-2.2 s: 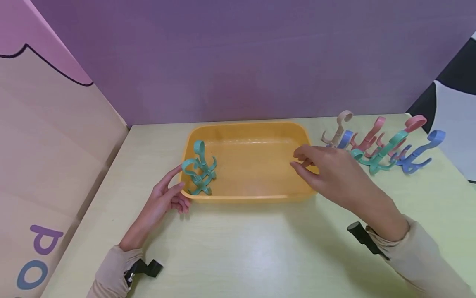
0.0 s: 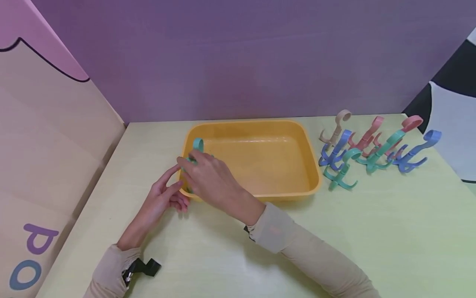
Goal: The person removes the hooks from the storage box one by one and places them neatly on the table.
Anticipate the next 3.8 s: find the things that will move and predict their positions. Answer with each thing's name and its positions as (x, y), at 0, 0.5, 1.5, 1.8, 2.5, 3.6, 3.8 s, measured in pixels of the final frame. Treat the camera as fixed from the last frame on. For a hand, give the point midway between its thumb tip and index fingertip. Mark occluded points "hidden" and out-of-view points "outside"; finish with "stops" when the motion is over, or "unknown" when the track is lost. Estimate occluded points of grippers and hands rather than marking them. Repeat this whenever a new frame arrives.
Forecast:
teal plastic multi-prong hook: (190, 174) (196, 175) (208, 165) (210, 163) (228, 170) (267, 172) (276, 171)
right hand: (194, 168) (203, 165) (212, 148) (215, 144) (232, 154) (276, 155) (284, 155)

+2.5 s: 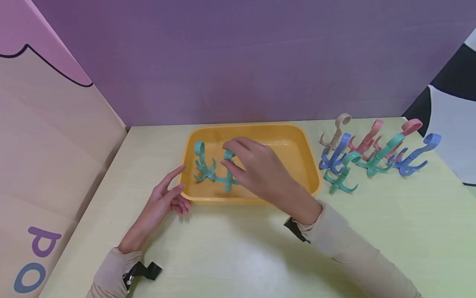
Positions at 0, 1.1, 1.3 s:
teal plastic multi-prong hook: (228, 173) (267, 175) (277, 174)
right hand: (232, 157) (276, 158) (284, 158)

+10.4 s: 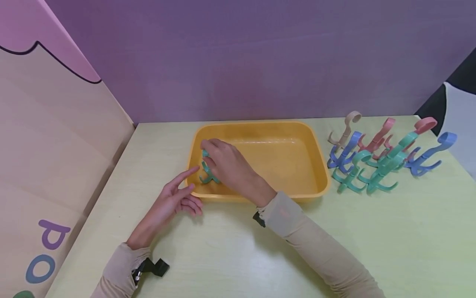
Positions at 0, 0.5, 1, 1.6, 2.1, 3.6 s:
teal plastic multi-prong hook: (208, 167) (209, 167) (210, 167) (224, 165) (231, 164) (309, 154)
right hand: (214, 156) (215, 156) (216, 156) (229, 153) (239, 152) (325, 140)

